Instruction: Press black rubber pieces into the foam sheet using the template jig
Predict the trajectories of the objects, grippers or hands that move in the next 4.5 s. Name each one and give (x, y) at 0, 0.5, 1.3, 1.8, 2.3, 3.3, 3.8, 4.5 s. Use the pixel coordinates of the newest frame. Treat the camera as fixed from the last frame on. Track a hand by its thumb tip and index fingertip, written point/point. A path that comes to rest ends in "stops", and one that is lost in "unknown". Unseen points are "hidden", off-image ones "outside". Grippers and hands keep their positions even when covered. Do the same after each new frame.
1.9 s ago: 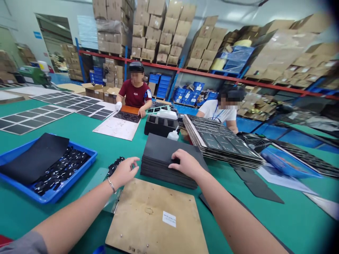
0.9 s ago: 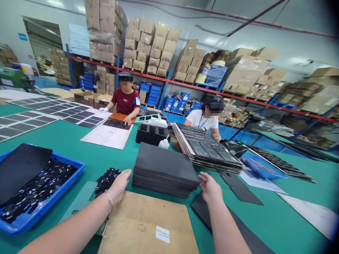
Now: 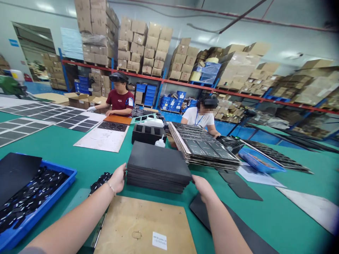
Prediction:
stack of black foam sheets: (158, 168) (150, 171) stops
black foam sheet: hidden (150, 158) (122, 233) outside (136, 248) (135, 245) (141, 248) (141, 248)
left hand: (129, 164)/(134, 167) outside/(143, 235) (93, 193)/(123, 196) (109, 237)/(115, 225) (117, 201)/(121, 198) (124, 221)/(123, 199) (144, 228)/(144, 204) outside
right hand: (192, 175)/(190, 175) (152, 171)/(155, 164) outside (149, 231)/(146, 228) (147, 202)/(150, 207) (147, 203)/(152, 208) (147, 203)/(153, 208) outside

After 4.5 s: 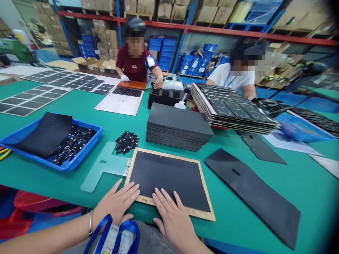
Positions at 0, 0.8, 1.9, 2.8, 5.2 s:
translucent green T-shaped template: (106, 164) (154, 169) (156, 175) stops
small black rubber piece: hidden hidden (139, 145) (139, 157) (163, 167)
left hand: (130, 215)/(141, 193) (128, 158)/(133, 155) (138, 141)/(139, 145) (142, 154)/(142, 161) (163, 168)/(160, 173)
right hand: (156, 216)/(151, 194) (169, 181)/(166, 164) (164, 175)/(161, 167) (162, 171)/(161, 170) unknown

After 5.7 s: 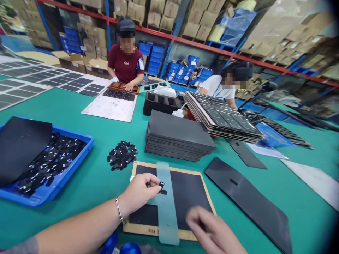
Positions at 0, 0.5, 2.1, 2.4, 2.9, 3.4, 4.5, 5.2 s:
black foam sheet: (171, 198) (171, 198) (171, 198) (171, 198) (171, 198) (171, 198) (171, 198) (173, 206)
translucent green T-shaped template: (162, 195) (162, 195) (162, 195) (162, 195) (162, 195) (162, 195) (161, 197) (127, 195)
small black rubber piece: (162, 185) (151, 179) (168, 196) (168, 197) (168, 196) (165, 195) (166, 195) (171, 202)
left hand: (160, 187)/(161, 186) (152, 182)/(154, 185) (163, 192)/(163, 192) (162, 194)/(164, 195) (163, 195)/(165, 197) (160, 203)/(162, 196) (173, 253)/(181, 223) (117, 234)/(121, 217)

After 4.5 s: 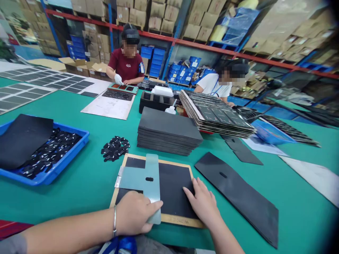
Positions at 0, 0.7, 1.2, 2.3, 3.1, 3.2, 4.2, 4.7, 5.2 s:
black foam sheet: (159, 188) (156, 189) hidden (237, 191) stops
translucent green T-shaped template: (145, 181) (109, 173) (146, 184) (148, 181) stops
small black rubber piece: (149, 179) (150, 183) hidden (224, 174) stops
small black rubber piece: hidden hidden hidden (145, 195) (153, 192) (153, 193) (154, 195) (149, 180) (151, 180)
left hand: (151, 226)/(161, 202) (98, 202)/(101, 188) (153, 230)/(163, 199) (149, 171)/(160, 177) (151, 190)/(151, 197) (150, 190)/(151, 197) (149, 195)/(150, 200) (146, 178)/(149, 181) (148, 180)/(151, 183)
right hand: (184, 186)/(192, 176) (197, 193)/(187, 187) unknown

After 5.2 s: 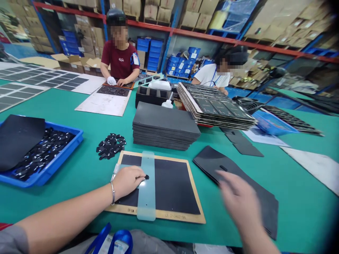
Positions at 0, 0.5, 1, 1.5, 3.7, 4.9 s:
black foam sheet: (158, 183) (158, 183) (158, 183) (158, 183) (245, 187) (235, 187)
translucent green T-shaped template: (144, 180) (144, 180) (144, 180) (144, 180) (147, 187) (129, 179)
small black rubber piece: (147, 177) (147, 178) (145, 177) (146, 177) (221, 168) (221, 169)
left hand: (144, 177)/(147, 180) (144, 177)/(147, 180) (140, 182)/(143, 179) (139, 184)/(145, 177) (153, 224)/(163, 200) (133, 167)/(145, 174)

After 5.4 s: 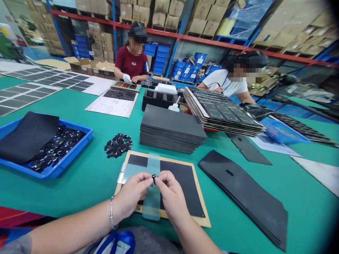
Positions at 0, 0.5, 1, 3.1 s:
left hand: (151, 176)/(152, 181) (151, 183)/(153, 184) stops
right hand: (157, 178)/(158, 184) (157, 184)/(155, 184) (156, 185)/(151, 181) (204, 188)/(199, 181)

